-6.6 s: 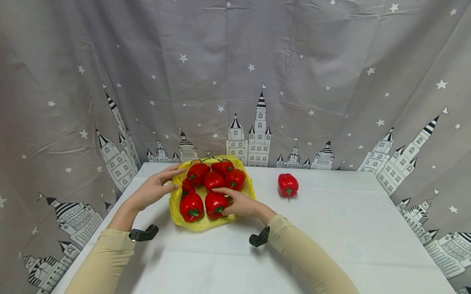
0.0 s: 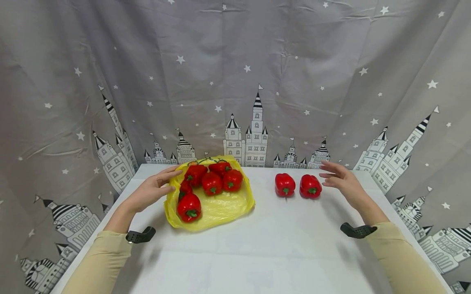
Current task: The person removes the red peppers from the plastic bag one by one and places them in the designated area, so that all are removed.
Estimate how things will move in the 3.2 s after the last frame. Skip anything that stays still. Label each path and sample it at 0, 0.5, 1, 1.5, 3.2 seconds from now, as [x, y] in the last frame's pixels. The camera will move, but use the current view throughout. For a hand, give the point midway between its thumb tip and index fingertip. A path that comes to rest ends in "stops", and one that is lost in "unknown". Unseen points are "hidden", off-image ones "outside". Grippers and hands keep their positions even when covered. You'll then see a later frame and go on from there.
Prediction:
right hand: [309, 169] [282, 176] [253, 188] [232, 197] [185, 202]

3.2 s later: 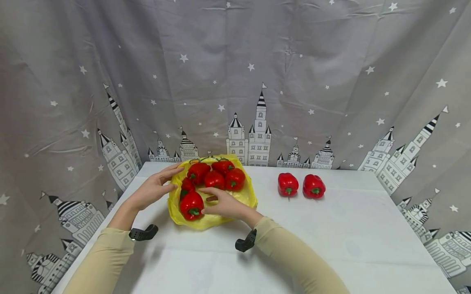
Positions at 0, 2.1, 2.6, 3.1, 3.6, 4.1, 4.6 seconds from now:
red bell pepper: [192, 207] hidden [192, 207] [196, 204] [204, 200] [224, 196] [256, 190]

